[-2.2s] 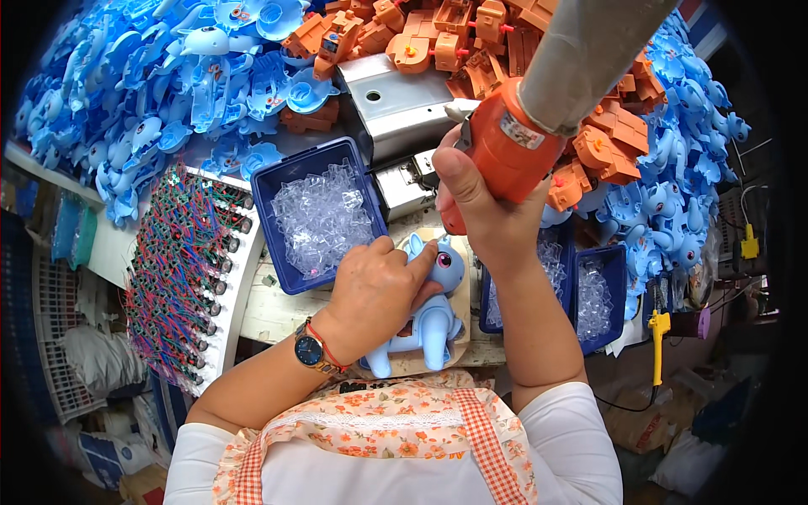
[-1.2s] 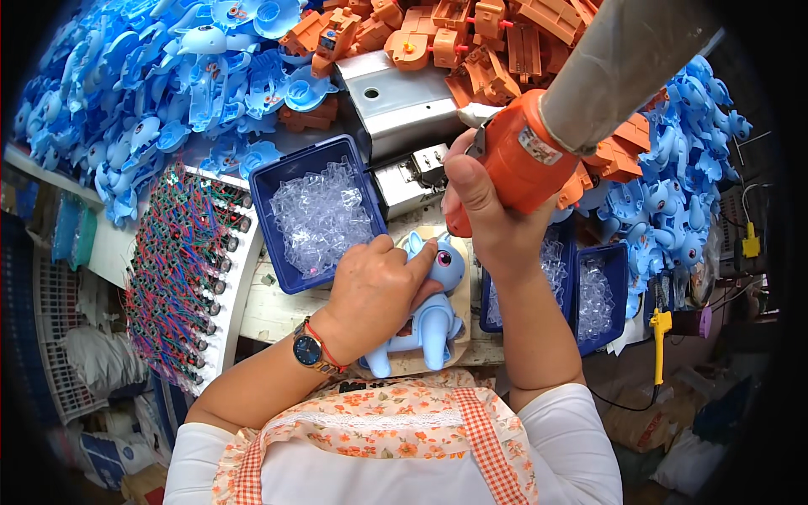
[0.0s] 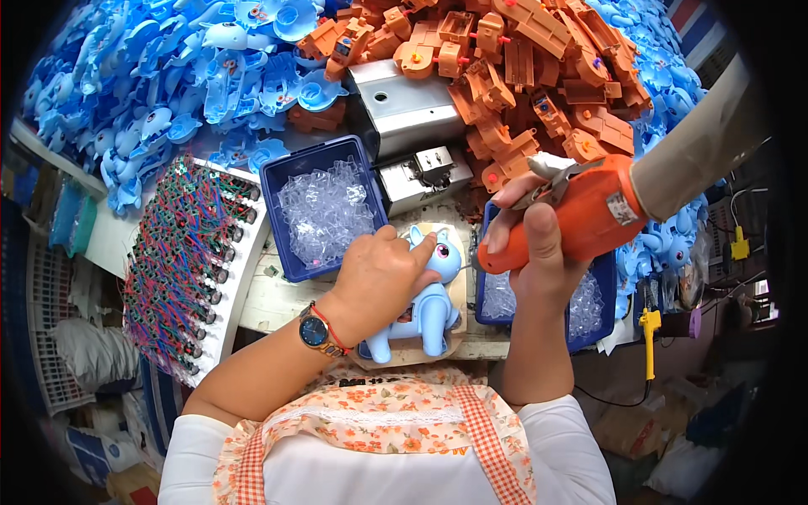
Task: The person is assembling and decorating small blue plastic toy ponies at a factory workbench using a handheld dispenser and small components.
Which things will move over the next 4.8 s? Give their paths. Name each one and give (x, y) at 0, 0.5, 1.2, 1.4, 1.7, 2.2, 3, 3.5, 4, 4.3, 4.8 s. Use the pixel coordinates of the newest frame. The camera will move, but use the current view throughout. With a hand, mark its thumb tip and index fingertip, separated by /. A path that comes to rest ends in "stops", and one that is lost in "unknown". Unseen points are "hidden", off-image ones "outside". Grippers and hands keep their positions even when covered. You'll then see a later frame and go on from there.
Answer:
orange electric screwdriver: (581, 215) (541, 211) (560, 152) (546, 154) (557, 156) (486, 213) (553, 236) (573, 265) (567, 275) (552, 230) (491, 192)
left hand: (431, 279)/(432, 243) (432, 277)/(432, 242) (366, 336)/(379, 296) (368, 333)/(378, 294) (371, 333)/(379, 295) (373, 336)/(381, 296) (416, 304)/(407, 293) (404, 301)/(397, 296) (411, 309)/(401, 303) (412, 311)/(411, 294) (401, 318)/(406, 291)
right hand: (532, 212)/(528, 159) (493, 227)/(495, 170) (495, 127)/(488, 130) (492, 120)/(486, 122) (506, 138)/(492, 128) (421, 235)/(424, 194) (561, 265)/(483, 144) (568, 302)/(503, 164) (527, 320)/(485, 179) (478, 261)/(481, 168) (428, 217)/(429, 166)

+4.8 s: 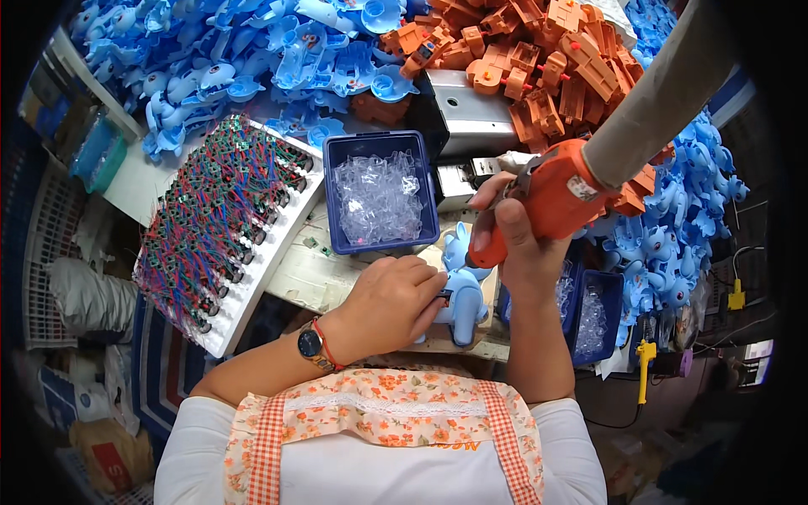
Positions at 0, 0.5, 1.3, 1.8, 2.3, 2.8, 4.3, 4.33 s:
orange electric screwdriver: (550, 196) (561, 202) (622, 282) (582, 302) (584, 165) (581, 203) (575, 146) (575, 146)
left hand: (434, 306)/(443, 281) (425, 305)/(440, 280) (397, 317)/(413, 279) (398, 316)/(415, 278) (402, 317)/(418, 280) (404, 315)/(415, 266) stops
right hand: (503, 205)/(499, 167) (528, 208)/(515, 166) (607, 299)/(590, 220) (525, 326)/(537, 255) (557, 135)/(552, 135) (554, 203)/(523, 146) (542, 122)/(541, 125) (541, 122)/(540, 125)

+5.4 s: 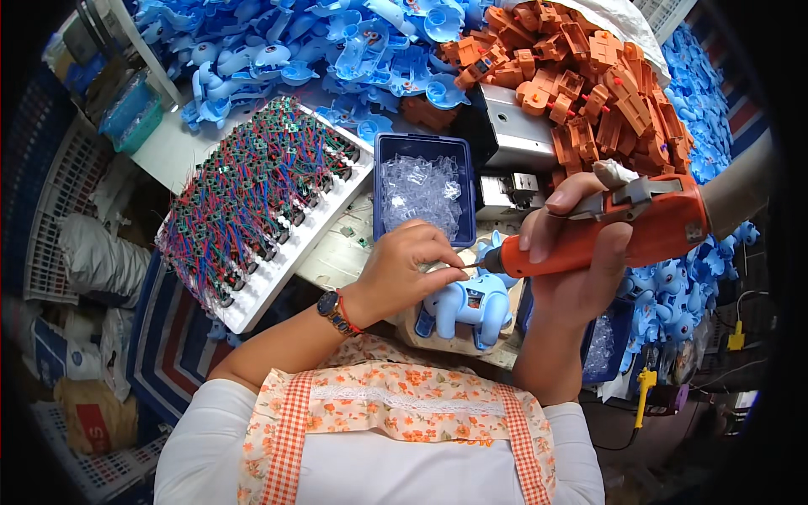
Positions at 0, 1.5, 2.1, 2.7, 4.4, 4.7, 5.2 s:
orange electric screwdriver: (616, 230) (618, 189) (614, 165) stops
small clear plastic piece: hidden hidden (412, 200) (448, 211) (473, 290) (465, 290) hidden
small clear plastic piece: hidden hidden (567, 282) (567, 269) (477, 293) (470, 299) (470, 303)
left hand: (457, 275)/(457, 265) (431, 264)/(436, 234) (415, 192)/(409, 189) (439, 210)/(447, 205) (464, 302)/(471, 288) (450, 319)/(465, 291) (448, 334)/(469, 293)
right hand: (640, 237)/(594, 167) (571, 180)/(565, 143) (568, 294)/(576, 270) (565, 274)/(568, 276) (480, 302)/(483, 293) (476, 310)/(482, 302) (473, 314)/(480, 302)

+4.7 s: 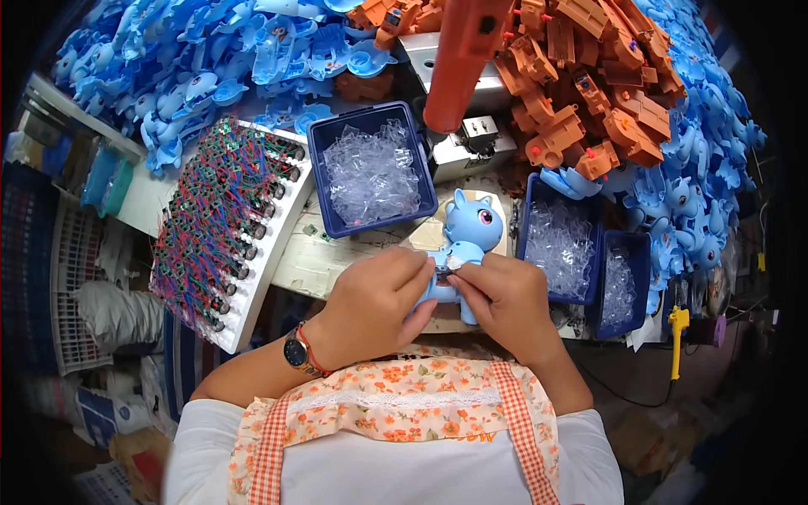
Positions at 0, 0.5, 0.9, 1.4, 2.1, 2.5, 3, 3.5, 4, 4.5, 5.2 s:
blue toy pony: (452, 265) (450, 263) (455, 264) (465, 259) (386, 197) (394, 201) (411, 211) (409, 245) (376, 323) (229, 386) hidden
small clear plastic piece: (447, 273) (446, 278) (483, 263) (527, 245) (393, 248) (411, 250) (417, 259) hidden hidden hidden hidden
left hand: (427, 299)/(435, 267) (429, 316)/(440, 267) (430, 318)/(447, 270) (425, 279)/(432, 240) (381, 240)/(384, 217) (387, 242)/(390, 218) (386, 246)/(399, 229) (407, 321)/(385, 237) (363, 332)/(352, 282) (223, 404)/(201, 389) (298, 60)/(260, 43)
right hand: (457, 283)/(461, 273) (452, 289)/(457, 274) (454, 302)/(462, 294) (532, 269)/(538, 236) (400, 259)/(411, 256) (410, 260)/(430, 253) (419, 266)/(440, 257) (408, 313)/(443, 229) (420, 373)/(421, 297) unknown

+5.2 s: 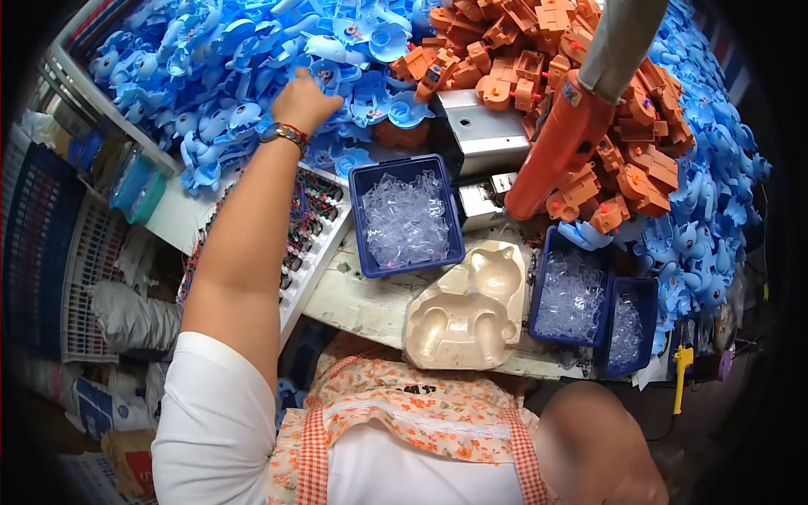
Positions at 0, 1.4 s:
blue pony half shell: (323, 78) (474, 306)
left hand: (338, 102)/(302, 80) (438, 344)/(445, 314)
right hand: outside (632, 240)/(633, 212)

